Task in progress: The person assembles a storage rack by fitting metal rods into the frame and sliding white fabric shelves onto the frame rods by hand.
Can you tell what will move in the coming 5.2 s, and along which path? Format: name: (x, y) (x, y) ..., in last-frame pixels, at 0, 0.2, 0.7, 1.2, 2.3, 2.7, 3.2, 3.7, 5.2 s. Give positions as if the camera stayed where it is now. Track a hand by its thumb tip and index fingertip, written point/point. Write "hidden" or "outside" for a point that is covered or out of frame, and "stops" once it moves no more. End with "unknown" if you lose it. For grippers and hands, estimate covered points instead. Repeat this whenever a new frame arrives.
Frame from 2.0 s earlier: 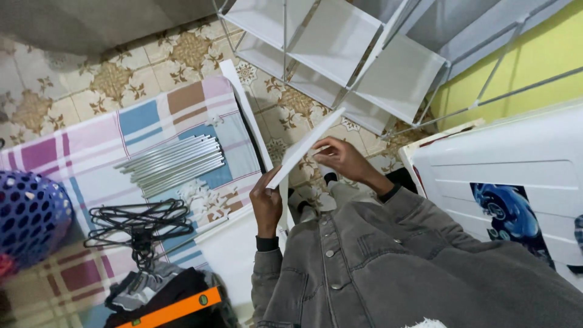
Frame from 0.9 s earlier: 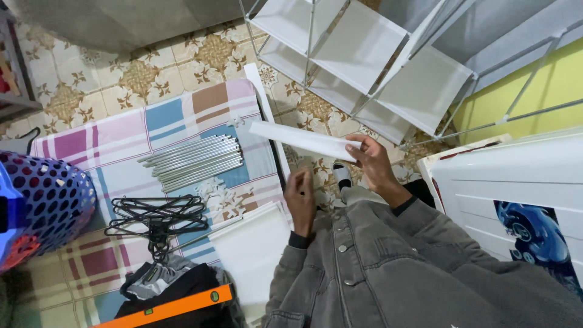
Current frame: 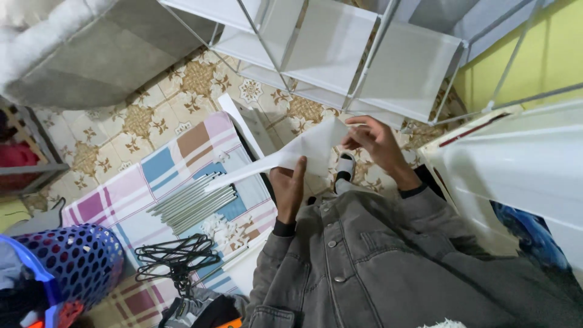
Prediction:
white fabric shelf panel: (296, 155) (310, 125) (327, 21) outside outside outside outside outside outside
left hand: (303, 159)/(302, 161) (321, 139)/(317, 134) (345, 42)/(340, 33) outside outside outside outside outside outside
right hand: (353, 131)/(347, 124) (387, 78)/(380, 77) (411, 11)/(405, 15) outside outside outside outside outside outside

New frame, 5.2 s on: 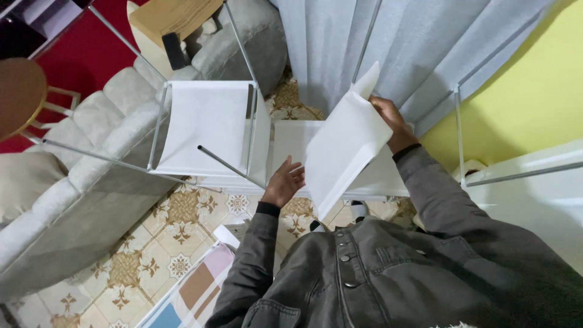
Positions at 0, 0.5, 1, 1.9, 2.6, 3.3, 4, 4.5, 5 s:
white fabric shelf panel: (346, 146) (312, 139) (304, 129) (333, 120) (349, 117) (346, 119) (338, 127) stops
left hand: (288, 157)/(301, 162) (267, 110)/(267, 108) (280, 90)/(265, 78) (359, 68)/(352, 48) (361, 71)/(362, 52) (375, 66)/(376, 43) (366, 62)/(363, 53) (366, 58)/(362, 52) (374, 58)/(370, 52)
right hand: (362, 108)/(355, 110) (372, 106)/(357, 97) (371, 75)/(357, 78) (372, 73)/(360, 66) (372, 75)/(372, 64) (378, 69)/(370, 68) (374, 75)/(372, 65) (371, 76)/(369, 69) (371, 76)/(368, 69)

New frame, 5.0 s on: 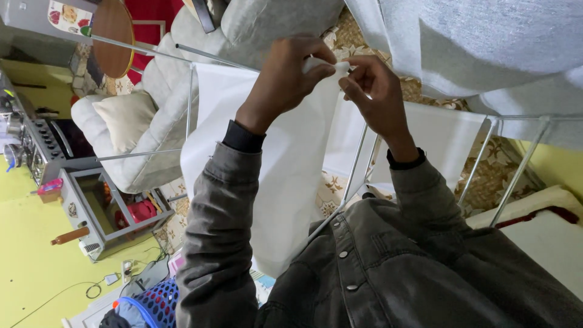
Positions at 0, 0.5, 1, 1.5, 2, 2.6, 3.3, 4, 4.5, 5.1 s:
white fabric shelf panel: (282, 164) (279, 174) (282, 190) (285, 154) (303, 135) (228, 174) (241, 171) (235, 174) (263, 159) (316, 135)
left hand: (334, 70)/(329, 60) (344, 64)/(345, 58) (349, 74)/(352, 47) (228, 228)/(220, 211) (240, 258)/(271, 251) (276, 255)/(266, 246) (283, 247)/(275, 243) (270, 252)/(255, 241) (291, 244)/(287, 239) (320, 232)/(306, 204)
right hand: (342, 81)/(346, 63) (346, 73)/(345, 63) (338, 77)/(337, 58) (337, 82)/(344, 69) (332, 39)/(337, 52) (303, 71)/(293, 44) (311, 68)/(314, 46) (301, 59)/(296, 54) (315, 66)/(314, 46) (344, 70)/(338, 66)

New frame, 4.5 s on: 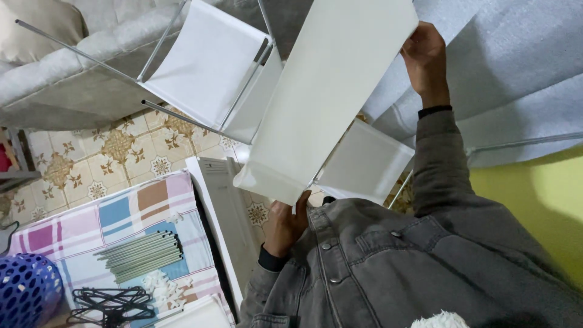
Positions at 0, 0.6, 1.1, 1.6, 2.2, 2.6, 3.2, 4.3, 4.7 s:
white fabric shelf panel: (323, 96) (351, 106) (350, 106) (304, 162) stops
left hand: (307, 195)/(305, 189) (311, 201)/(310, 169) (307, 202)/(306, 178) (289, 218)/(283, 212) (323, 267)/(311, 261) (304, 296)/(298, 285) (245, 314)/(240, 303) outside outside
right hand: (404, 38)/(406, 23) (380, 66)/(378, 60) (366, 77)/(365, 74) (341, 188)/(340, 189) (343, 250)/(344, 252) (322, 255)/(320, 252) (267, 305)/(268, 297) (186, 296)/(188, 294) outside

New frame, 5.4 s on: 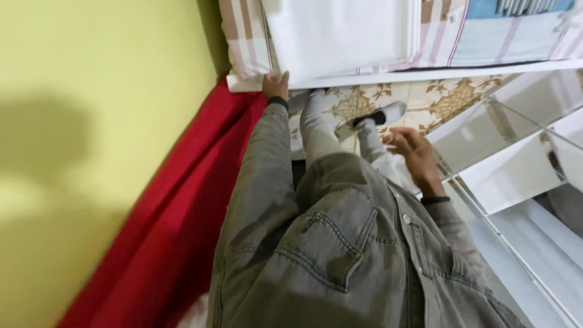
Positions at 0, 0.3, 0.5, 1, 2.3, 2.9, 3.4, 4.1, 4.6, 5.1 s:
white fabric shelf panel: (337, 36) (326, 41) (317, 38) (317, 54) (464, 204) (550, 181) outside outside outside outside
left hand: (291, 65)/(277, 69) (288, 71)/(279, 82) (280, 77)/(277, 88) (312, 95)/(309, 103) (427, 203)/(424, 199) (551, 192)/(542, 189) outside outside outside outside
right hand: (401, 133)/(395, 131) (400, 131)/(395, 128) (393, 132)/(388, 128) (401, 131)/(396, 125) (532, 299)/(508, 261) (580, 246)/outside outside outside outside outside

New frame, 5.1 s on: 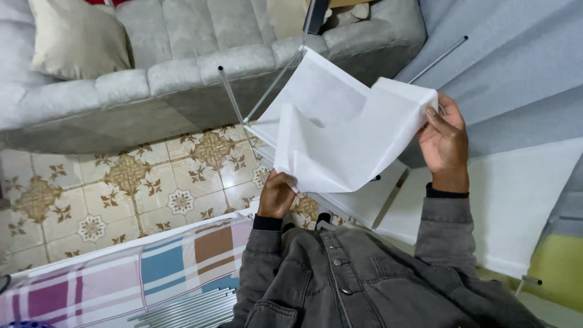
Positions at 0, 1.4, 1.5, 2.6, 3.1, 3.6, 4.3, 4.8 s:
white fabric shelf panel: (355, 146) (337, 89) (336, 89) (333, 99) (340, 101) (335, 101) (333, 105) (336, 119)
left hand: (291, 173)/(292, 159) (297, 145)/(289, 137) (296, 144)/(287, 137) (290, 138)/(284, 131) (291, 142)/(288, 138) (301, 150)/(298, 145) (305, 162)/(303, 156) (310, 182)/(312, 175)
right hand: (431, 109)/(433, 91) (452, 51)/(442, 47) (450, 51)/(440, 46) (438, 51)/(422, 49) (440, 56)/(428, 49) (438, 62)/(433, 48) (426, 69)/(433, 53) (442, 61)/(429, 46)

